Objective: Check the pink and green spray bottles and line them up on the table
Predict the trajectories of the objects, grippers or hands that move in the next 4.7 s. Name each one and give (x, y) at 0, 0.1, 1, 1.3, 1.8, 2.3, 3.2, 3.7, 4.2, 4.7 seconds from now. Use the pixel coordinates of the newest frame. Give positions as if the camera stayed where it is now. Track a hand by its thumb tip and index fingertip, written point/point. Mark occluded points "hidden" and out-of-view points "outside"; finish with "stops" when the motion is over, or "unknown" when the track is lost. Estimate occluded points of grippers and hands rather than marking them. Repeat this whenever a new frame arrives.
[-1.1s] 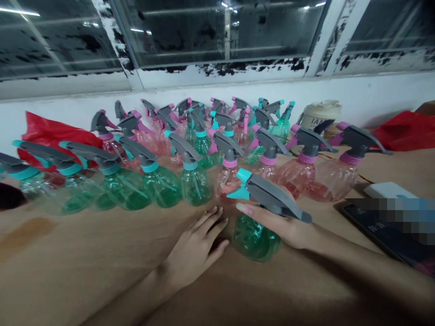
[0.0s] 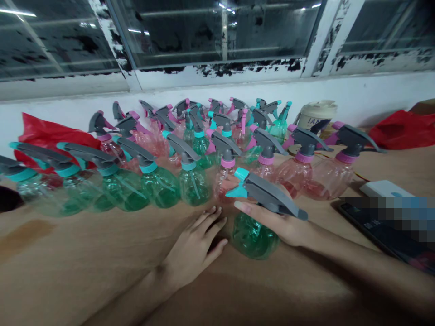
right hand: (237, 206)/(229, 196) (237, 206)/(229, 195) (237, 206)/(232, 196) (237, 205)/(234, 199) (237, 206)/(226, 189) (237, 208)/(236, 206) (239, 206)/(229, 190) (237, 207)/(237, 202) (237, 207)/(228, 191) (235, 208)/(226, 188)

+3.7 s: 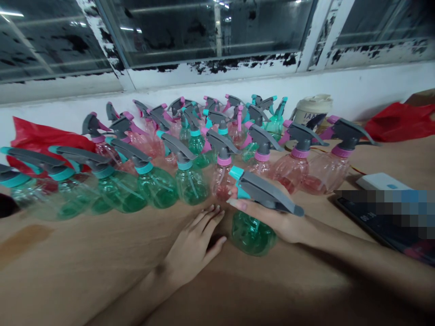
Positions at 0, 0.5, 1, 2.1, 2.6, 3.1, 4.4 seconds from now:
green spray bottle with grey and teal trigger: (254, 221) (254, 221) (254, 223) outside outside hidden outside
green spray bottle with grey and teal trigger: (32, 195) (32, 195) (32, 195) (32, 195) (32, 195) (33, 210) (34, 264)
left hand: (223, 237)/(223, 214) (223, 237)/(224, 215) (228, 243)/(225, 215) outside/(75, 306) outside unknown
right hand: (233, 205)/(233, 200) (233, 205)/(224, 189) (231, 207)/(222, 187) outside unknown

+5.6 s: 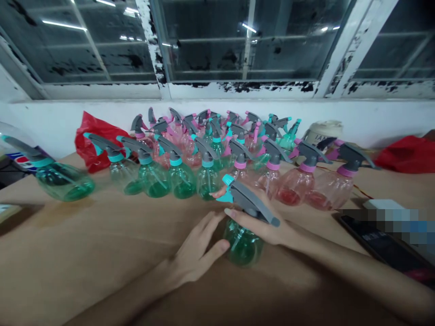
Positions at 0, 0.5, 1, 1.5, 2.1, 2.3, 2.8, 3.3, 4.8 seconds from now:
green spray bottle with grey and teal trigger: (243, 231) (243, 221) (244, 222) stops
left hand: (229, 239)/(234, 211) (220, 227)/(227, 213) stops
right hand: (228, 214)/(214, 195) (231, 205)/(219, 192) (227, 203)/(226, 199) (228, 204)/(219, 191) (228, 206)/(217, 191) (227, 203)/(225, 200) (228, 207)/(219, 191) (227, 211)/(216, 187) (226, 211)/(217, 187)

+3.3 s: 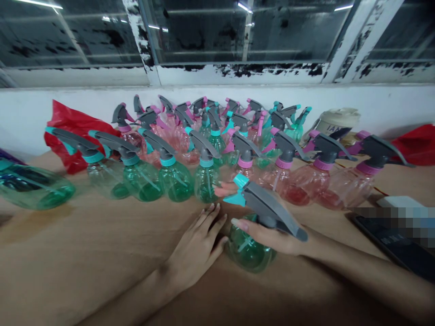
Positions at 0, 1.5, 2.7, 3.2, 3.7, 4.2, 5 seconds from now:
green spray bottle with grey and teal trigger: (254, 236) (253, 235) (253, 233) (253, 233) (254, 227) (253, 228) (237, 247)
left hand: (224, 237)/(226, 217) (223, 237)/(227, 216) (223, 237)/(227, 218) (223, 236)/(227, 217) (223, 236)/(225, 216) (223, 236)/(226, 217) (208, 273)/(218, 228)
right hand: (233, 224)/(219, 194) (232, 226)/(220, 194) (232, 222)/(222, 189) (233, 220)/(223, 194) (235, 212)/(228, 187) (233, 210)/(219, 180) (210, 236)/(203, 201)

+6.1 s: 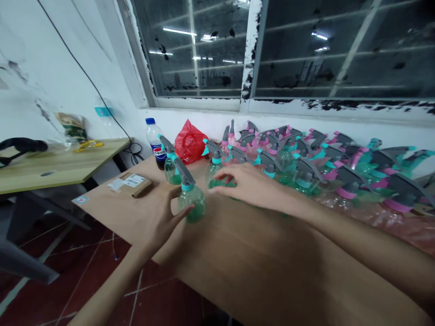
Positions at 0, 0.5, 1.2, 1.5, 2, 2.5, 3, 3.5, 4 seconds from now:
green spray bottle with grey and teal trigger: (191, 197) (192, 175) (192, 172) (192, 170) (195, 165) stops
green spray bottle with grey and teal trigger: (216, 170) (215, 172) (214, 177) (211, 195) (265, 233) (330, 256) (369, 264) (364, 262) (369, 266)
left hand: (191, 204)/(184, 190) (192, 179)/(186, 170) (193, 175)/(187, 165) (191, 175)/(181, 162) (275, 261)/(258, 223) (364, 303)/(323, 247) (352, 276)/(343, 235) (327, 254)/(325, 231) (330, 256)/(324, 229)
right hand: (210, 191)/(212, 182) (202, 147)/(212, 145) (200, 153)/(210, 156) (195, 170)/(207, 171) (261, 206)/(283, 213) (381, 287)/(347, 210) (380, 240)/(362, 220) (371, 239)/(346, 210) (375, 238)/(371, 238)

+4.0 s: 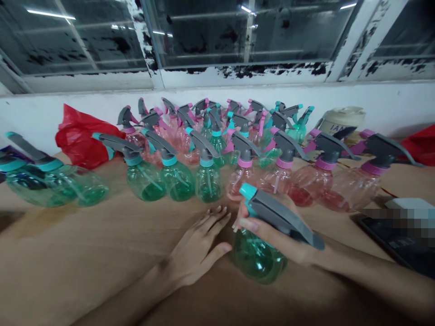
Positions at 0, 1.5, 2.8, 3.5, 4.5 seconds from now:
right hand: (241, 228)/(240, 228) (241, 232)/(228, 209) (242, 231)/(235, 215) (243, 226)/(230, 210) unknown

